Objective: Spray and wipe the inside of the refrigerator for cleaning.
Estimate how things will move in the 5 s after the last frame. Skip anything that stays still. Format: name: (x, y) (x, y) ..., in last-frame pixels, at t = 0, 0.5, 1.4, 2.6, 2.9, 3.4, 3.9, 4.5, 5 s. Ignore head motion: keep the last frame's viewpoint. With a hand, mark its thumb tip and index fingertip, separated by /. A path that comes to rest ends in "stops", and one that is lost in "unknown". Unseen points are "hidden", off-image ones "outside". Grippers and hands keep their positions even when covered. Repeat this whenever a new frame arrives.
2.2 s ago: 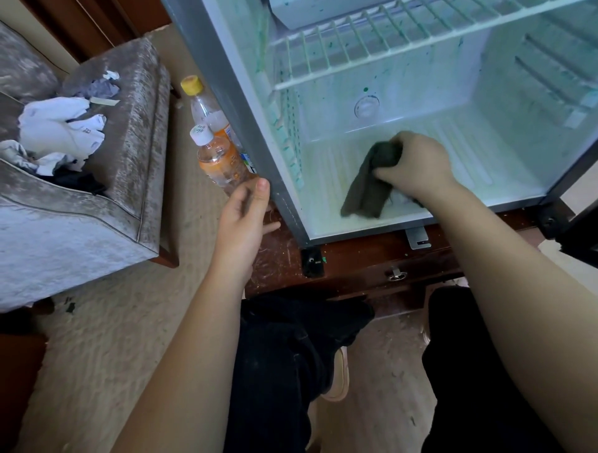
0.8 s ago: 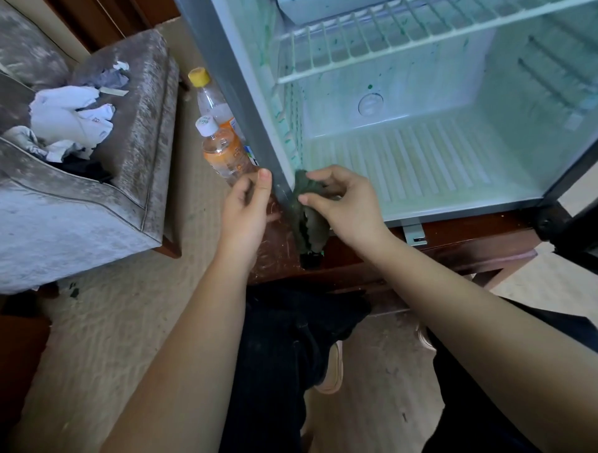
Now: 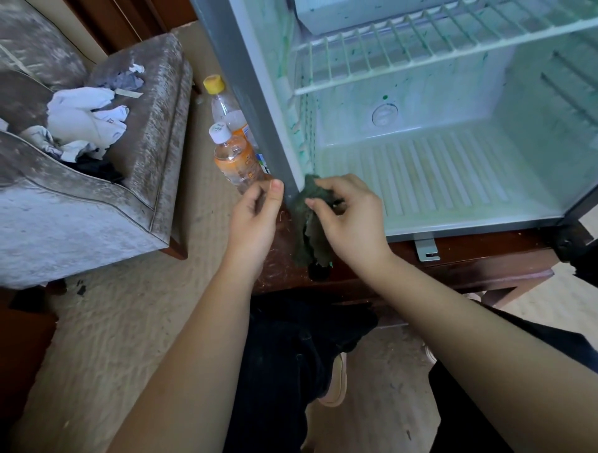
dark green cleaning cloth: (312, 224) (305, 194) (309, 174) (309, 173) (318, 217) (303, 200) (311, 205) (325, 159) (327, 170)
left hand: (281, 174)/(290, 183) (279, 175)/(291, 181) (264, 159)/(265, 155) (269, 156)/(270, 161) (267, 157)/(271, 163) (270, 152)/(280, 165) (271, 154)/(287, 158) (266, 148)/(273, 137) (267, 147)/(267, 129)
right hand: (310, 200)/(312, 184) (310, 164)/(308, 144) (316, 150)/(310, 129) (317, 152)/(313, 125) (321, 196)/(316, 183) (315, 173)/(312, 164) (312, 205)/(311, 190) (329, 135)/(334, 122) (330, 147)/(315, 136)

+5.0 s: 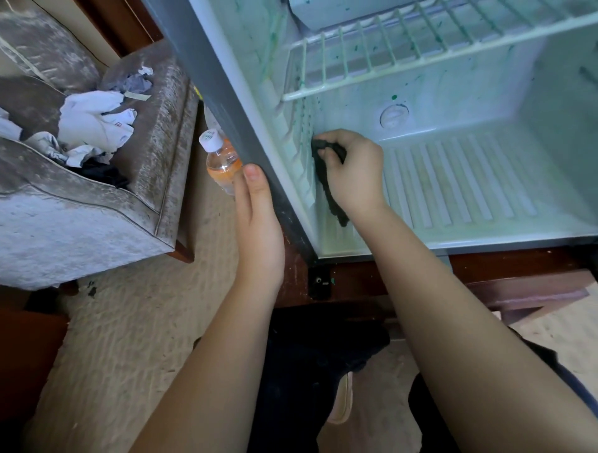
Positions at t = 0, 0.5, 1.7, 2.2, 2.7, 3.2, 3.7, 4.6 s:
dark green cleaning cloth: (328, 179) (357, 241) (385, 209) (358, 204) (331, 188) (327, 214) (360, 215) (364, 192)
left hand: (252, 161)/(256, 138) (252, 164)/(262, 151) (253, 165)/(257, 152) (253, 163)/(260, 146) (253, 163)/(271, 145) (255, 164)/(267, 148) (264, 176)/(277, 169) (265, 175)/(279, 169)
right hand: (331, 154)/(315, 142) (349, 208)/(345, 200) (413, 156)/(410, 153) (357, 141)/(363, 144) (330, 125)/(312, 116) (330, 190)/(307, 189) (380, 239)/(375, 179) (379, 144)/(371, 151)

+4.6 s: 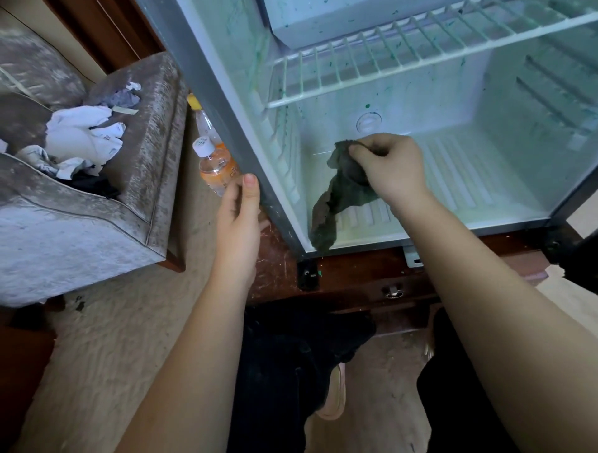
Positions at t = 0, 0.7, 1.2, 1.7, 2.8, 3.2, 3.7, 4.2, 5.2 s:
dark green cleaning cloth: (343, 189) (312, 157) (308, 143) (312, 157) (303, 162) (302, 204) (341, 220) (344, 207) (312, 164)
left hand: (253, 173)/(266, 167) (252, 166)/(266, 155) (253, 172)/(269, 170) (251, 171)/(269, 170) (253, 167)/(268, 165) (253, 177)/(266, 168) (264, 185)/(256, 169) (258, 184)/(254, 169) (255, 179)/(262, 169)
right hand: (354, 146)/(347, 152) (302, 134)/(297, 120) (303, 122)/(293, 105) (303, 129)/(299, 107) (299, 187)/(287, 148) (309, 203)/(296, 180) (399, 202)/(363, 197) (360, 160)/(326, 159) (312, 114)/(308, 99)

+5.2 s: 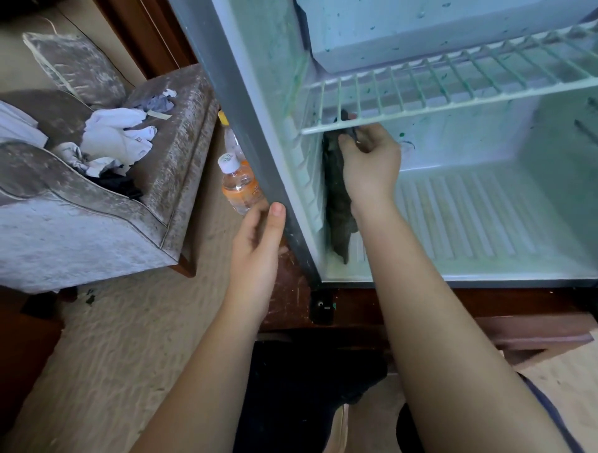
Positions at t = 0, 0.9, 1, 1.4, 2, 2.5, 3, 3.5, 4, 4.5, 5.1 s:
dark green cleaning cloth: (338, 191) (336, 197) (337, 199) (342, 222) (336, 197) (326, 222) (322, 226) (347, 287) (434, 261) (435, 296) (380, 281)
left hand: (278, 205)/(287, 194) (278, 207)/(285, 199) (282, 201)/(286, 200) (278, 203)/(288, 200) (278, 207)/(286, 200) (281, 202)/(286, 203) (277, 204)/(286, 203) (292, 240)/(294, 255) (406, 282)/(403, 268) (374, 232)/(383, 231) (330, 216)/(343, 205)
right hand: (344, 140)/(341, 124) (326, 138)/(334, 128) (324, 145)/(330, 138) (321, 180)/(332, 160) (328, 134)/(332, 127) (320, 185)/(337, 172) (321, 199)/(324, 183) (372, 262)/(362, 260) (451, 223)/(476, 209) (507, 252)/(498, 248) (394, 282)/(411, 291)

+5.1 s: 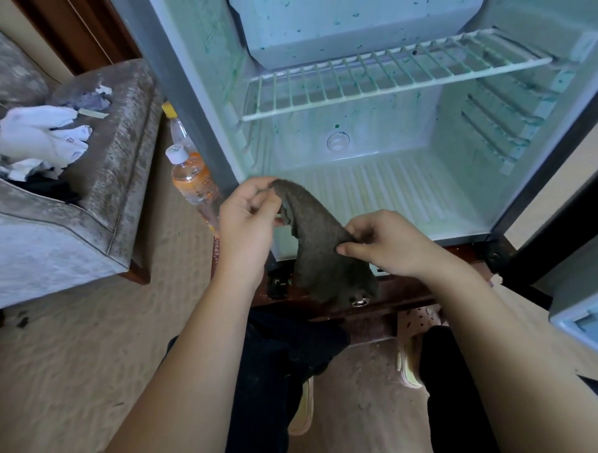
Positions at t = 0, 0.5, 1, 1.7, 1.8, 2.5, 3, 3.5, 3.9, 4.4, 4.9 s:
dark green cleaning cloth: (322, 248) (315, 196) (268, 144) (262, 182) (261, 182) (267, 213) (267, 211) (251, 196) (267, 240) (271, 255) (271, 266)
left hand: (275, 195)/(285, 183) (218, 174)/(207, 172) (226, 166)/(228, 154) (229, 162)/(232, 152) (227, 161)/(233, 153) (223, 162)/(236, 162) (215, 164)/(234, 161) (216, 169)/(234, 170) (218, 165)/(232, 167) (209, 188)/(229, 199) (260, 248)/(258, 243)
right hand: (335, 249)/(348, 253) (317, 152)/(325, 172) (263, 120)/(254, 104) (271, 174)/(256, 149) (269, 173)/(255, 149) (267, 194)/(257, 175) (259, 214)/(248, 199) (252, 195)/(241, 179) (267, 232)/(260, 226) (259, 256)/(252, 246) (277, 280)/(260, 240)

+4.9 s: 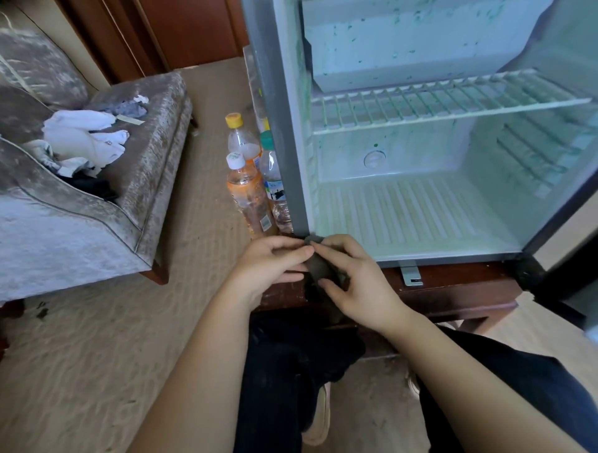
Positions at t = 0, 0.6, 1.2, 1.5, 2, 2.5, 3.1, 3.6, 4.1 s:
dark green cleaning cloth: (320, 266) (302, 259) (348, 259) (407, 252) (354, 269) (412, 247) (370, 194) (332, 219) (381, 286)
left hand: (312, 249)/(310, 244) (273, 246)/(266, 234) (300, 222)/(285, 209) (306, 213)/(292, 205) (307, 213)/(291, 206) (305, 208)/(292, 206) (289, 203)/(290, 200) (289, 201)/(288, 192) (284, 213)/(296, 218)
right hand: (323, 281)/(311, 243) (321, 251)/(318, 243) (370, 259)/(365, 253) (429, 244)/(428, 227) (386, 285)/(371, 265) (433, 244)/(427, 227) (377, 191)/(378, 175) (347, 221)/(334, 212) (403, 291)/(390, 275)

